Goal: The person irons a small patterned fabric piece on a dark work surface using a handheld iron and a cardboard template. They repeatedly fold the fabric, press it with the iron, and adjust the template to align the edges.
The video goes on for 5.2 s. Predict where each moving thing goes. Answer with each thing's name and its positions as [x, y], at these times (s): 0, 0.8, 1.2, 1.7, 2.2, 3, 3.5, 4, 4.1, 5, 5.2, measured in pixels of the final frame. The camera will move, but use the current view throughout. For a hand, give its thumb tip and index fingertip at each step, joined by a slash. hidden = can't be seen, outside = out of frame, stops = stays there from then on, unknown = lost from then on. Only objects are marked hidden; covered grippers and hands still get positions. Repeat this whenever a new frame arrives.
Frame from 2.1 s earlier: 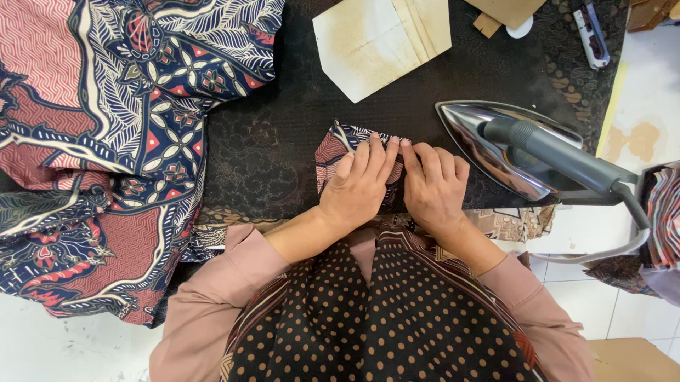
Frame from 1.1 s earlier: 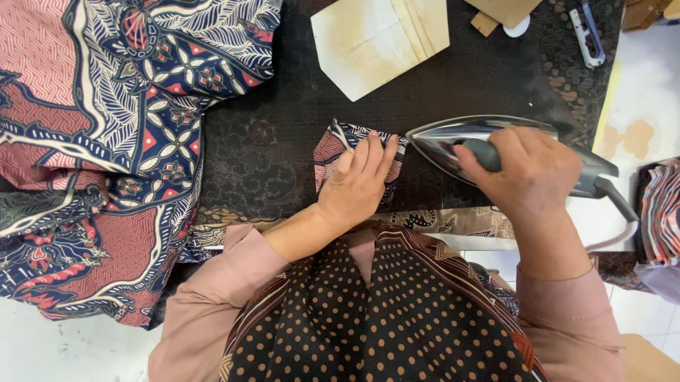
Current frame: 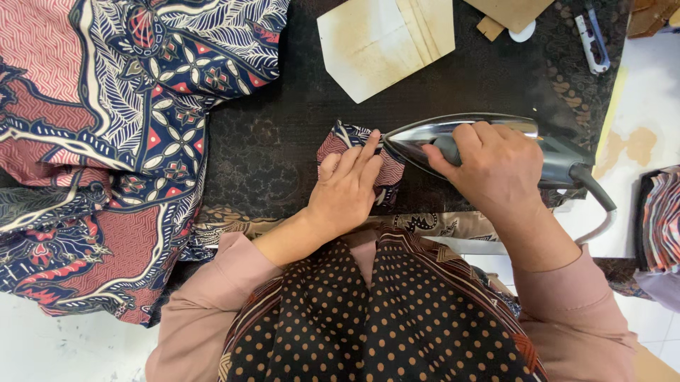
gray clothes iron: [481, 152] [476, 147] [472, 146] [473, 146] [465, 141] [461, 140] [454, 138] [447, 136] [447, 134] [452, 140] [450, 139]
left hand: [370, 188]/[378, 156] [357, 130]/[368, 124] [354, 137]/[361, 123] [349, 131]/[353, 128] [349, 128]/[353, 121] [329, 126]/[332, 124] [323, 137]/[335, 121] [322, 136]/[335, 121] [320, 137]/[336, 121] [327, 126]/[328, 121] [328, 126]/[325, 125]
right hand: [428, 148]/[465, 149] [421, 145]/[459, 145] [415, 144]/[452, 142] [416, 148]/[451, 142] [406, 144]/[442, 138] [403, 143]/[439, 138] [395, 141]/[428, 129] [388, 138]/[420, 126] [387, 136]/[422, 127] [391, 139]/[429, 136] [391, 139]/[429, 135]

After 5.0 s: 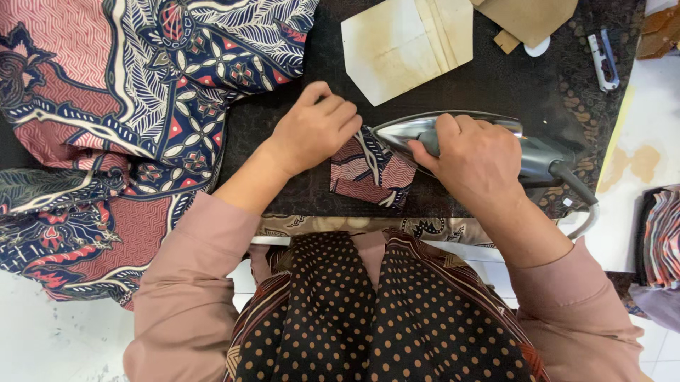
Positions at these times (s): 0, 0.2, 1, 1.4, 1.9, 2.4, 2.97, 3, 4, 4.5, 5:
gray clothes iron: [470, 150] [468, 149] [468, 146] [469, 149] [458, 144] [456, 136] [448, 136] [447, 136] [455, 141] [498, 170] outside
left hand: [348, 127]/[349, 123] [349, 127]/[346, 126] [345, 123]/[349, 118] [342, 132]/[345, 121] [339, 132]/[353, 119] [338, 137]/[348, 123] [327, 134]/[335, 122] [326, 135]/[333, 123] [334, 151]/[327, 111] [353, 151]/[360, 116] [375, 213]/[389, 197]
right hand: [409, 145]/[449, 144] [409, 144]/[448, 144] [408, 143]/[446, 140] [410, 142]/[446, 138] [398, 139]/[436, 135] [397, 129]/[433, 126] [387, 131]/[421, 125] [387, 132]/[420, 126] [390, 140]/[423, 131] [438, 160]/[474, 157] outside

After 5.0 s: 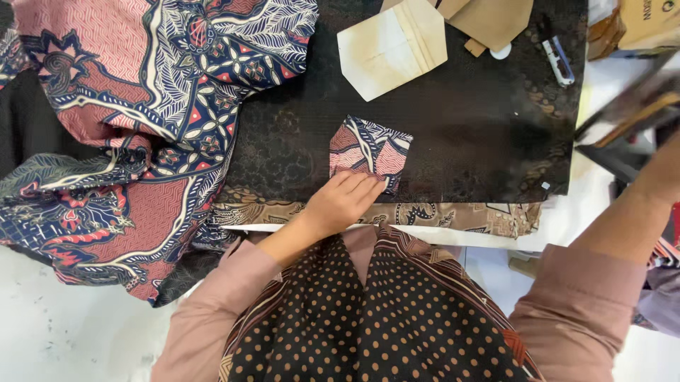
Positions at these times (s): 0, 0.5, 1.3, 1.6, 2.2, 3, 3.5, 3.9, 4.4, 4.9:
gray clothes iron: [632, 127] [638, 159] stops
small patterned fabric pocket piece: [370, 155] [380, 151] [347, 143] [347, 143] [344, 139] [347, 139] [351, 138] [351, 139] [348, 140] [343, 142]
left hand: [367, 200]/[378, 183] [349, 154]/[356, 148] [319, 147]/[309, 114] [323, 166]/[317, 130] [315, 104]/[312, 94] [320, 106]/[313, 84] [334, 127]/[328, 101] [354, 158]/[343, 112] [353, 159]/[355, 118] [334, 146]/[323, 103]
right hand: [630, 116]/[657, 125] [577, 141]/[611, 116] [400, 127]/[403, 98] [379, 157]/[386, 114] [350, 149]/[363, 107] [352, 149]/[366, 107] [413, 117]/[411, 96] [374, 110]/[376, 100] [385, 99]/[381, 89] [362, 150]/[375, 103]

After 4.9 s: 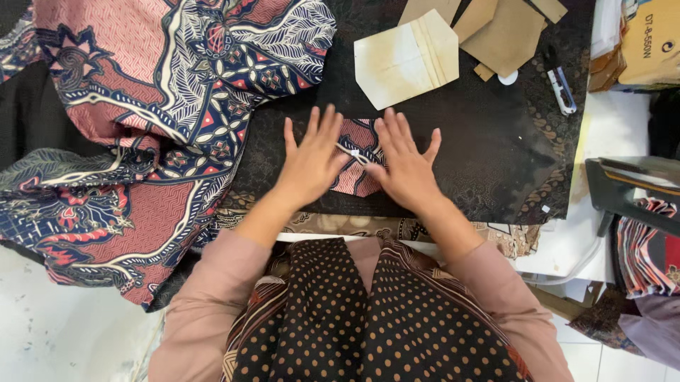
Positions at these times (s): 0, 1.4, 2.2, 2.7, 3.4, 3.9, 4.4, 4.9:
small patterned fabric pocket piece: [357, 156] [357, 156] [365, 156] [410, 176] [366, 169] [363, 164] [366, 163] [368, 167]
cream cardboard pocket template: [406, 60] [365, 216] [323, 184] [359, 150] [366, 147] stops
left hand: [344, 157]/[335, 114] [340, 205]/[343, 167] [290, 151]/[289, 134] [333, 132]/[327, 115] [332, 152]/[334, 123] [336, 156]/[331, 120] [336, 158]/[330, 120] [344, 157]/[337, 117]
right hand: [371, 162]/[387, 117] [403, 193]/[387, 182] [391, 134]/[393, 129] [446, 159]/[444, 151] [374, 179]/[378, 153] [370, 180]/[376, 148] [381, 203]/[376, 192] [405, 198]/[390, 186]

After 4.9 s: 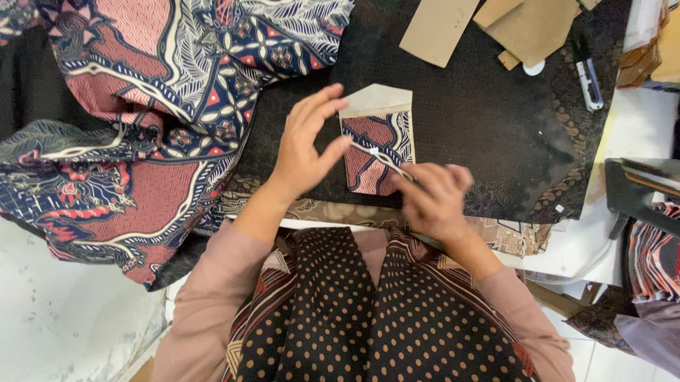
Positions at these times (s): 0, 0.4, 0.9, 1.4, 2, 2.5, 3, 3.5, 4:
left hand: [356, 142]/[352, 98] outside [366, 198]/[376, 173] [340, 137]/[336, 123] [342, 121]/[341, 109] [343, 121]/[336, 100] [344, 121]/[336, 103] [347, 127]/[346, 118] [350, 155]/[346, 120]
right hand: [415, 189]/[400, 175] [463, 168]/[459, 155] [422, 163]/[430, 139] [385, 158]/[397, 124] [385, 158]/[397, 124] [386, 156]/[397, 123] [391, 152]/[399, 123] [392, 152]/[399, 122] [363, 178]/[371, 132]

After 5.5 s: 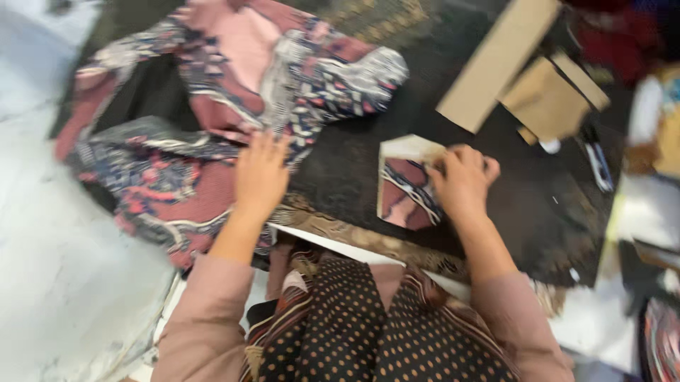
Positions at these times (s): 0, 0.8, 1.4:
small patterned fabric pocket piece: [411, 192] [461, 162] [476, 146]
pink and navy batik shirt: [223, 122] [232, 133] [225, 139]
left hand: [288, 169]/[284, 132] [194, 176]/[189, 157] [261, 213]/[236, 178]
right hand: [430, 171]/[437, 162] [500, 154]/[505, 152] [386, 101]/[374, 89]

